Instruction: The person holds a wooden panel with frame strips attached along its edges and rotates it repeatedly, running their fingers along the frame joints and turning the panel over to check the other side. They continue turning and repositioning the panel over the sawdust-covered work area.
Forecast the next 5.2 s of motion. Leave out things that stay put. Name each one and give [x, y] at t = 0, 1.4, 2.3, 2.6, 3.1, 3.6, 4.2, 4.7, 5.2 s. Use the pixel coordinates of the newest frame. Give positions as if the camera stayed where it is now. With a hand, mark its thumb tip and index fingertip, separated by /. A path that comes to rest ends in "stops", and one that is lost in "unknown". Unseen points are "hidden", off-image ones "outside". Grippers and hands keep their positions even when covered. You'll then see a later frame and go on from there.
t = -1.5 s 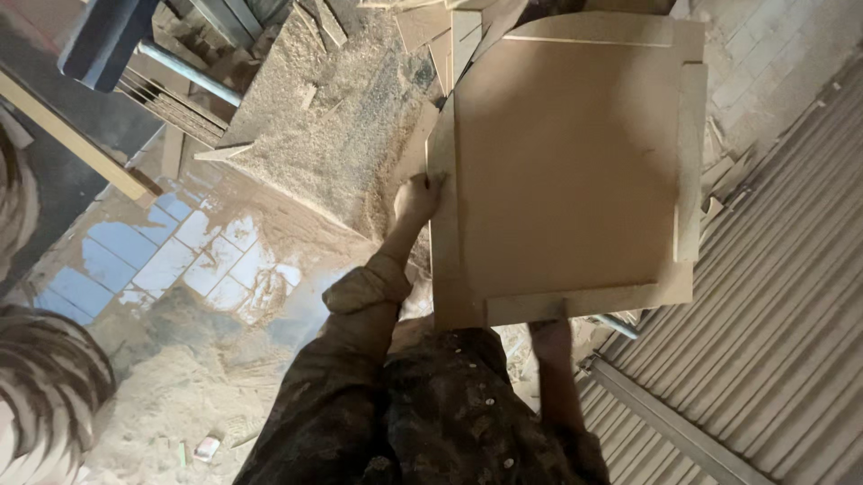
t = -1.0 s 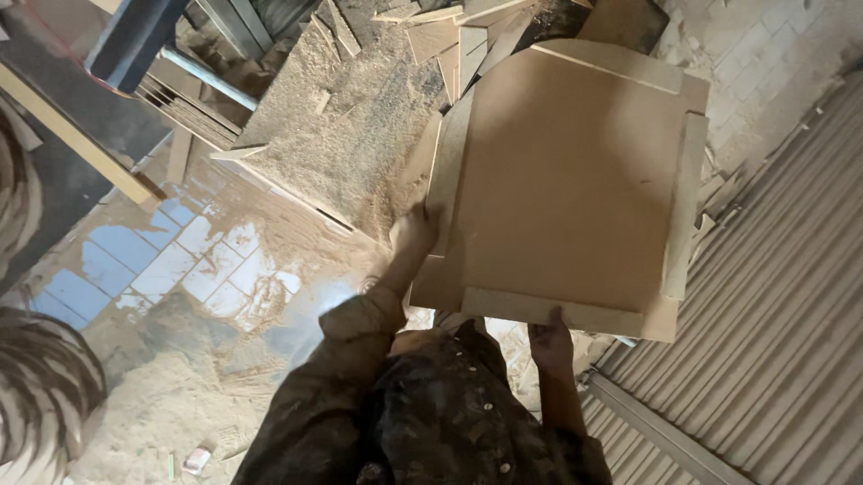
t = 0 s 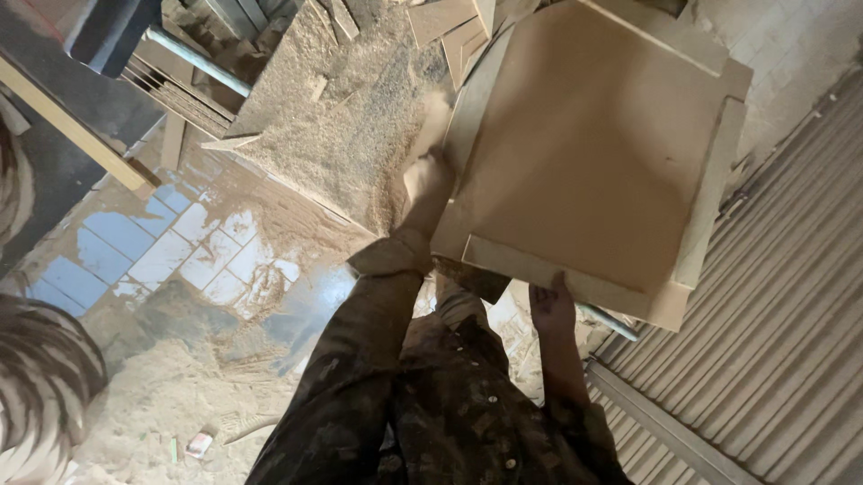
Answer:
brown wooden panel with edge strips: [593, 148] [570, 183] [568, 175] [592, 146] [645, 101] [564, 177] [564, 180] [561, 183] [593, 142]
left hand: [448, 138]/[441, 153] [418, 110]/[407, 119] [437, 215]/[431, 235] [458, 175]/[454, 200] [494, 113]/[478, 121] [426, 220]/[427, 235] [432, 185]/[426, 207] [448, 203]/[434, 204] [471, 128]/[459, 149]
right hand: [564, 266]/[555, 262] [543, 308]/[538, 301] [531, 298]/[522, 291] [549, 261]/[537, 262] [573, 222]/[572, 212] [623, 335]/[607, 330] [579, 322]/[583, 322] [585, 325]/[566, 322] [584, 288]/[575, 282]

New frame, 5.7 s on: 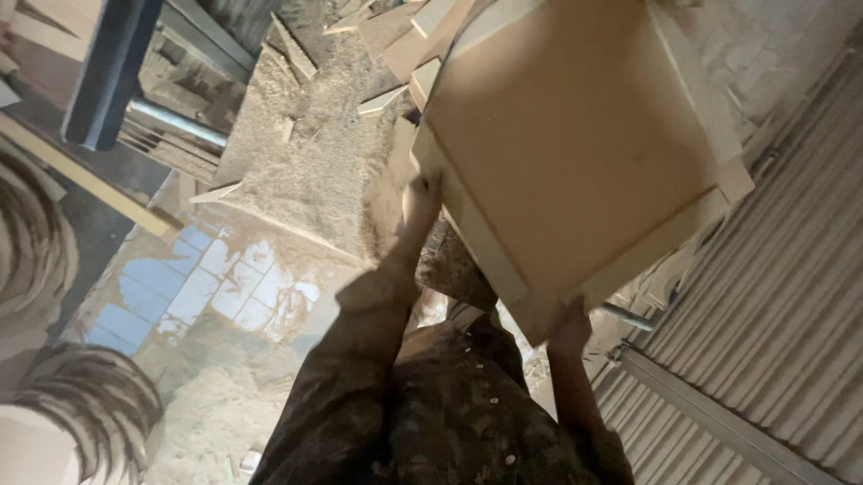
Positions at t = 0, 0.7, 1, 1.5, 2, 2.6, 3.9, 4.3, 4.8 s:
brown wooden panel with edge strips: [573, 141] [544, 191] [558, 169] [553, 168] [566, 137] [553, 165] [549, 189] [527, 248] [525, 250]
left hand: [446, 162]/[438, 186] [420, 185]/[410, 204] [423, 150]/[417, 172] [434, 185]/[423, 198] [451, 145]/[438, 163] [422, 188]/[412, 198] [406, 147]/[396, 161] [389, 162]/[379, 163] [422, 296]/[428, 278]
right hand: [575, 289]/[567, 289] [588, 298]/[584, 296] [576, 288]/[573, 297] [553, 291]/[542, 302] [561, 260]/[558, 269] [530, 291]/[526, 289] [515, 293]/[499, 290] [532, 294]/[518, 294] [539, 295]/[530, 291]

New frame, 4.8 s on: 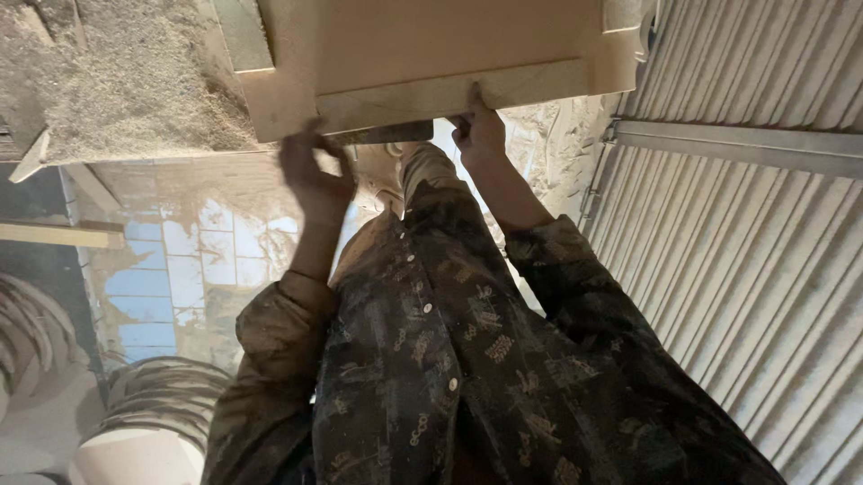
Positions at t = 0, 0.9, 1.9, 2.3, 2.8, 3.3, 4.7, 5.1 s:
brown wooden panel with edge strips: [434, 27] [433, 25] outside outside outside outside outside outside
left hand: [335, 141]/[326, 115] [487, 202]/[504, 142] [339, 99]/[355, 108] [323, 90]/[338, 104] [329, 104]/[344, 112] [324, 107]/[342, 123] [293, 42]/[312, 49] outside
right hand: [475, 75]/[467, 80] [468, 68]/[451, 76] [486, 65]/[478, 70] [475, 75]/[468, 78] [554, 71]/[544, 78] [541, 84]/[534, 80] [498, 73]/[491, 80] outside

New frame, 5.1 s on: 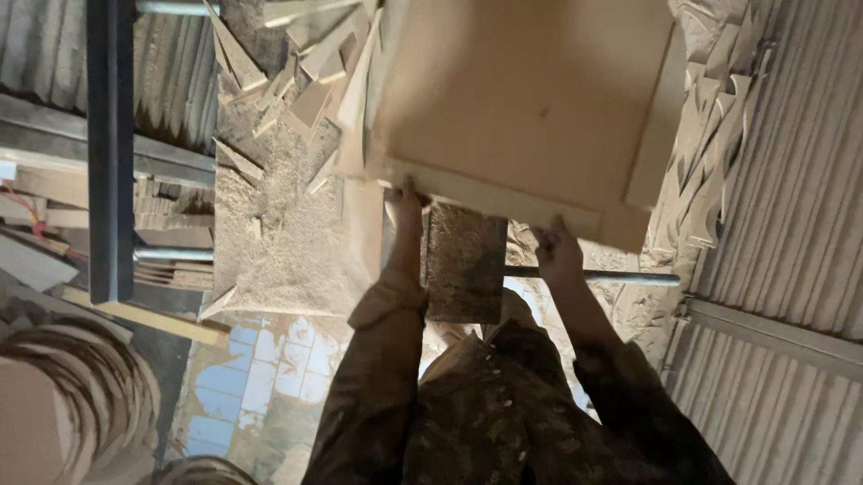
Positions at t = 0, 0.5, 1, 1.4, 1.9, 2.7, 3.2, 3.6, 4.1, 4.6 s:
brown wooden panel with edge strips: [526, 81] [512, 139] [517, 176] [511, 180] [511, 187] [504, 186] [506, 188] [508, 177] [515, 136] [509, 180]
left hand: [407, 161]/[413, 172] [418, 243]/[428, 251] [423, 282]/[433, 288] [418, 282]/[428, 289] [408, 279]/[417, 280] [386, 252]/[394, 255] [413, 258]/[417, 272] [405, 239]/[406, 247] [396, 169]/[402, 192] [399, 233]/[403, 253]
right hand: [560, 202]/[554, 210] [637, 277]/[625, 276] [660, 252]/[656, 255] [655, 260]/[657, 257] [646, 273]/[635, 276] [621, 292]/[602, 293] [603, 303]/[585, 301] [595, 294]/[579, 287] [587, 245]/[570, 241] [586, 295]/[569, 300]

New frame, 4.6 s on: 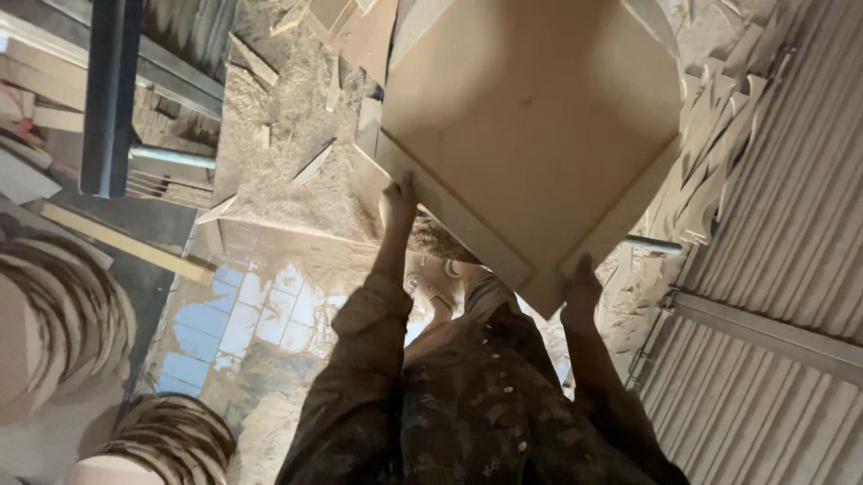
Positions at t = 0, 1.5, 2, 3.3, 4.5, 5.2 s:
brown wooden panel with edge strips: [531, 121] [528, 71] [526, 109] [528, 85] [516, 103] [520, 109]
left hand: [411, 162]/[412, 186] [420, 98]/[413, 120] [405, 138]/[403, 155] [396, 134]/[398, 154] [366, 110]/[361, 109] [364, 104]/[354, 116]
right hand: [590, 250]/[571, 258] [552, 200]/[546, 211] [534, 252]/[532, 253] [501, 214]/[495, 218] [532, 243]/[523, 239] [519, 247]/[510, 241]

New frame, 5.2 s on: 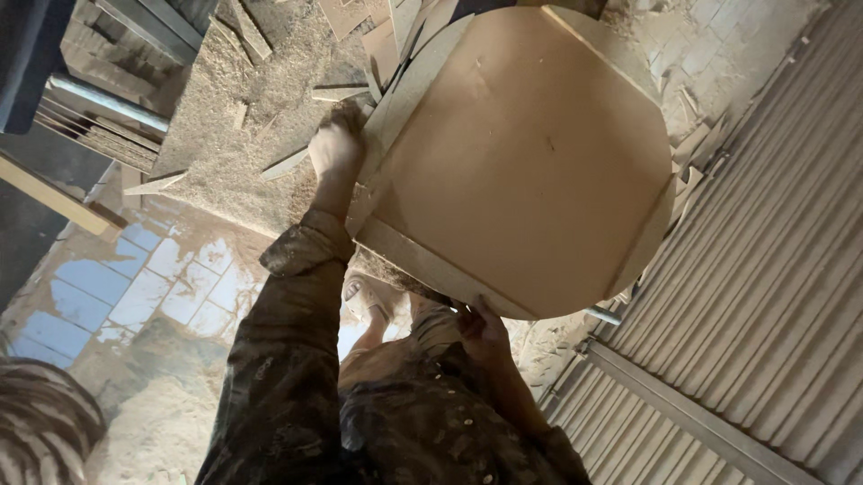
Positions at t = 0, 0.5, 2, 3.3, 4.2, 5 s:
brown wooden panel with edge strips: [515, 162] [510, 168] [510, 164] [503, 167] [525, 118] [516, 161]
left hand: [358, 108]/[344, 116] [378, 246]/[377, 246] [397, 240]/[397, 254] [376, 181]/[376, 203] [424, 133]/[412, 155] [401, 177]/[392, 195]
right hand: [481, 292]/[473, 283] [473, 288]/[466, 287] [589, 270]/[574, 264] [564, 291]/[546, 298] [558, 240]/[537, 243] [580, 282]/[558, 284]

